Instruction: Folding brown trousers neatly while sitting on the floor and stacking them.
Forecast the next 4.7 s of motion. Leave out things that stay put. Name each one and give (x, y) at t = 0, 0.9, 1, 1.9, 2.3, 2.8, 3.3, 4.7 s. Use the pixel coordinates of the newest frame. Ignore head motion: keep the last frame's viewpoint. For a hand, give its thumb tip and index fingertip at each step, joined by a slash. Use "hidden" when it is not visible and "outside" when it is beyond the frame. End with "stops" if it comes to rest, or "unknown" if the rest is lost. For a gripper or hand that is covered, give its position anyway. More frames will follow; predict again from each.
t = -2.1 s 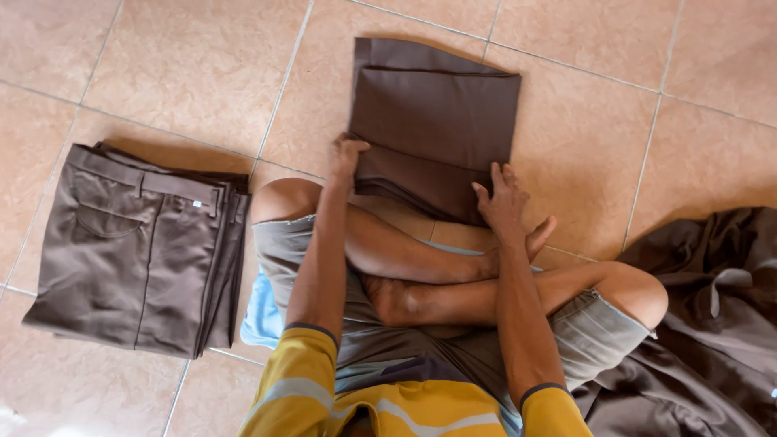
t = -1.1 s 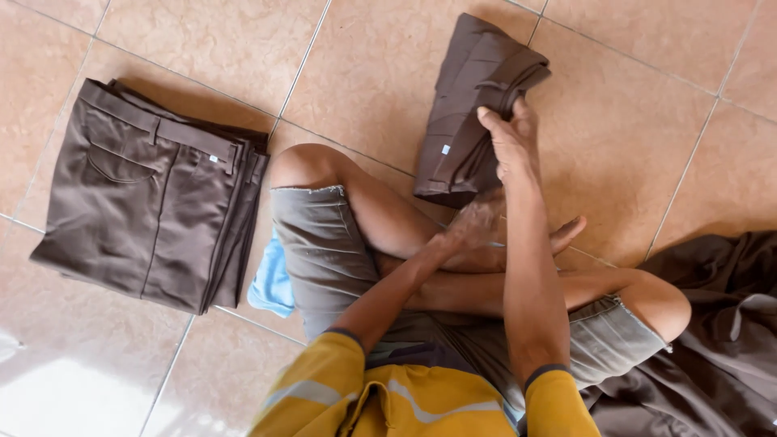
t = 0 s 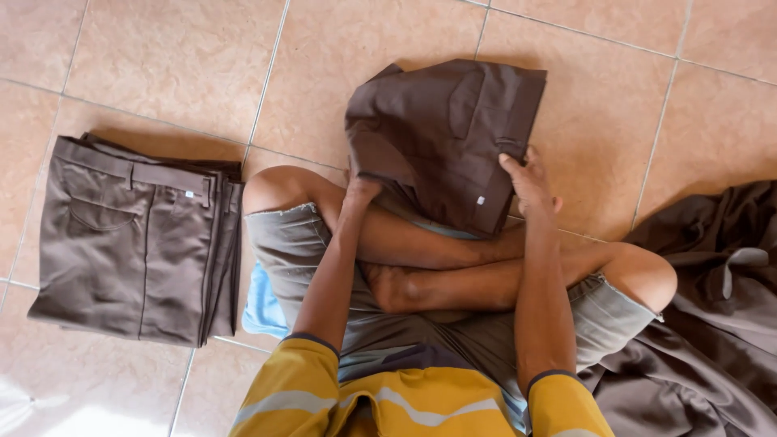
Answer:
brown trousers: (443, 140) (459, 109) (442, 133) (440, 116) (455, 119) (451, 118) (448, 127) (450, 124)
left hand: (385, 150)/(372, 141) (356, 129)/(326, 114) (361, 145)/(338, 141) (399, 172)/(367, 128) (410, 181)/(379, 130) (416, 170)/(383, 122) (403, 167)/(375, 117) (369, 124)/(345, 118)
right hand: (500, 158)/(518, 148) (527, 146)/(545, 126) (515, 159)/(526, 156) (504, 161)/(528, 159) (506, 165)/(543, 150) (473, 159)/(501, 134) (488, 167)/(525, 163) (511, 154)/(525, 163)

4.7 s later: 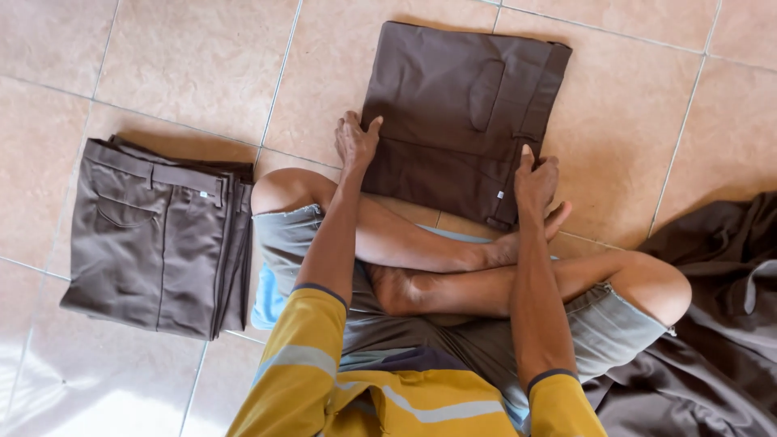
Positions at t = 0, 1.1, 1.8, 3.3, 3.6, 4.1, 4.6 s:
brown trousers: (461, 121) (442, 135) (158, 198) (120, 253) (144, 255) stops
left hand: (380, 122)/(356, 116) (363, 128)/(353, 115) (55, 267)/(59, 275) (181, 303)/(150, 303) (187, 302)/(151, 302) (275, 184)/(237, 165) (629, 235)/(656, 184)
right hand: (523, 152)/(539, 162) (520, 126)/(528, 133) (200, 100)/(232, 103) (171, 217)/(155, 191) (196, 196)/(186, 168) (472, 147)/(491, 118) (746, 348)/outside

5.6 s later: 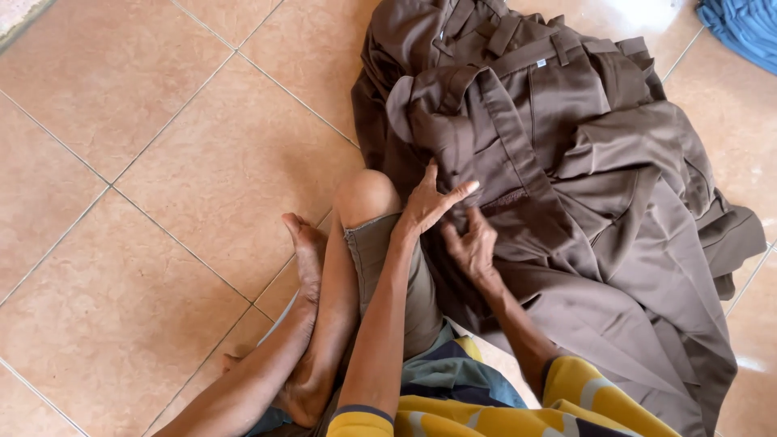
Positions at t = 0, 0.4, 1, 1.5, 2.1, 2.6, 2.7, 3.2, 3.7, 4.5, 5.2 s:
brown trousers: (498, 194) (490, 197) (353, 206) (176, 278) (225, 326) (184, 358) (189, 341) (171, 364) (31, 378) (181, 272) (173, 309)
left hand: (473, 188)/(437, 159) (452, 192)/(444, 163) (329, 219)/(308, 203) (144, 328)/(133, 321) (191, 338)/(197, 339) (149, 367)/(169, 356) (142, 370)/(166, 362) (148, 364)/(155, 356) (91, 326)/(68, 301) (122, 382)/(117, 379) (212, 354)/(206, 327)
right hand: (445, 223)/(456, 213) (443, 272)/(479, 220) (418, 236)/(423, 205) (207, 271)/(182, 263) (318, 275)/(301, 270) (220, 375)/(171, 355) (258, 372)/(205, 326) (240, 345)/(229, 342) (203, 425)/(199, 389) (230, 253)/(226, 235) (281, 253)/(230, 233)

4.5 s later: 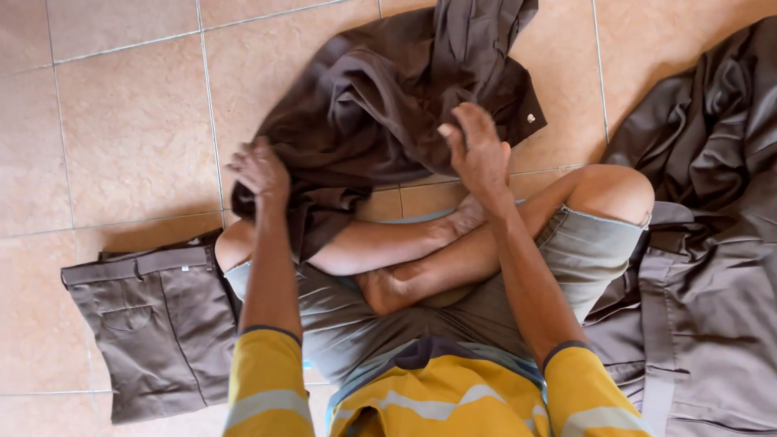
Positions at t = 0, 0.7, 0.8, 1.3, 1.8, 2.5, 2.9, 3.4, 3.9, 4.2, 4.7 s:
brown trousers: (395, 109) (355, 133) (353, 135) (354, 135) (360, 135) (359, 136) (347, 125) (337, 138) (336, 137) (333, 128) (348, 127)
left hand: (264, 151)/(262, 146) (340, 191)/(353, 167) (326, 182)/(332, 160) (331, 172)/(335, 158) (358, 171)/(356, 154) (371, 170)/(359, 155) (412, 159)/(399, 125) (278, 154)/(284, 153) (277, 151)/(283, 150) (279, 108)/(281, 100) (408, 108)/(409, 94)
right hand: (443, 129)/(452, 111) (456, 161)/(439, 110) (442, 172)/(427, 133) (461, 141)/(483, 125) (461, 122)/(443, 122) (433, 134)/(435, 123) (416, 152)/(410, 148) (468, 179)/(442, 155) (465, 178)/(453, 173) (432, 165)/(428, 169) (462, 149)/(464, 137)

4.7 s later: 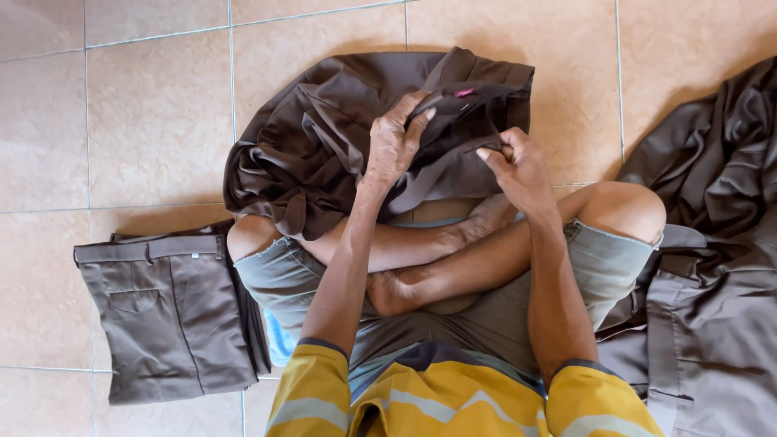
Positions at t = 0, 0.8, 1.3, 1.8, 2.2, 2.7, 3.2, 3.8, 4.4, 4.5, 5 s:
brown trousers: (370, 127) (334, 129) (349, 121) (410, 82) (377, 91) (411, 102) (411, 96) (399, 112) (396, 107) (390, 96) (392, 105)
left hand: (431, 112)/(434, 99) (408, 122)/(395, 112) (400, 106)/(388, 98) (313, 142)/(310, 147) (237, 146)/(230, 155) (232, 163)/(233, 165) (238, 158)/(241, 162) (232, 165)/(231, 166) (229, 164)/(231, 167) (230, 165)/(233, 168) (227, 168)/(230, 174)
right hand: (481, 157)/(484, 146) (398, 204)/(390, 196) (342, 169)/(350, 154) (468, 140)/(470, 144) (515, 143)/(512, 141) (506, 116)/(512, 85) (524, 74)/(522, 70) (499, 94)/(483, 75) (479, 109)/(471, 90) (493, 86)/(487, 61) (495, 112)/(479, 114)

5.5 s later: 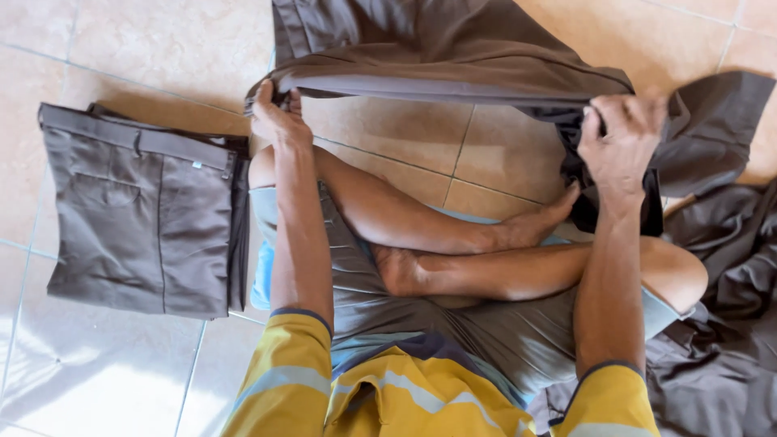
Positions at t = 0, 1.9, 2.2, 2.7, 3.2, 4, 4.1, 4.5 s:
brown trousers: (467, 67) (464, 46) (439, 68) (412, 65) (419, 68) (418, 70) (415, 70) (423, 73)
left hand: (268, 85)/(269, 89) (294, 72)/(305, 54) (352, 115)/(357, 95) (346, 127)/(344, 97) (376, 134)/(382, 124) (380, 143)/(369, 130) (383, 140)/(370, 128) (376, 128)/(371, 117)
right hand: (595, 104)/(593, 112) (588, 127)/(578, 128) (544, 167)/(538, 145) (557, 133)/(576, 136) (576, 141)/(580, 148) (558, 145)/(572, 153) (560, 146)/(569, 151) (571, 147)/(574, 152)

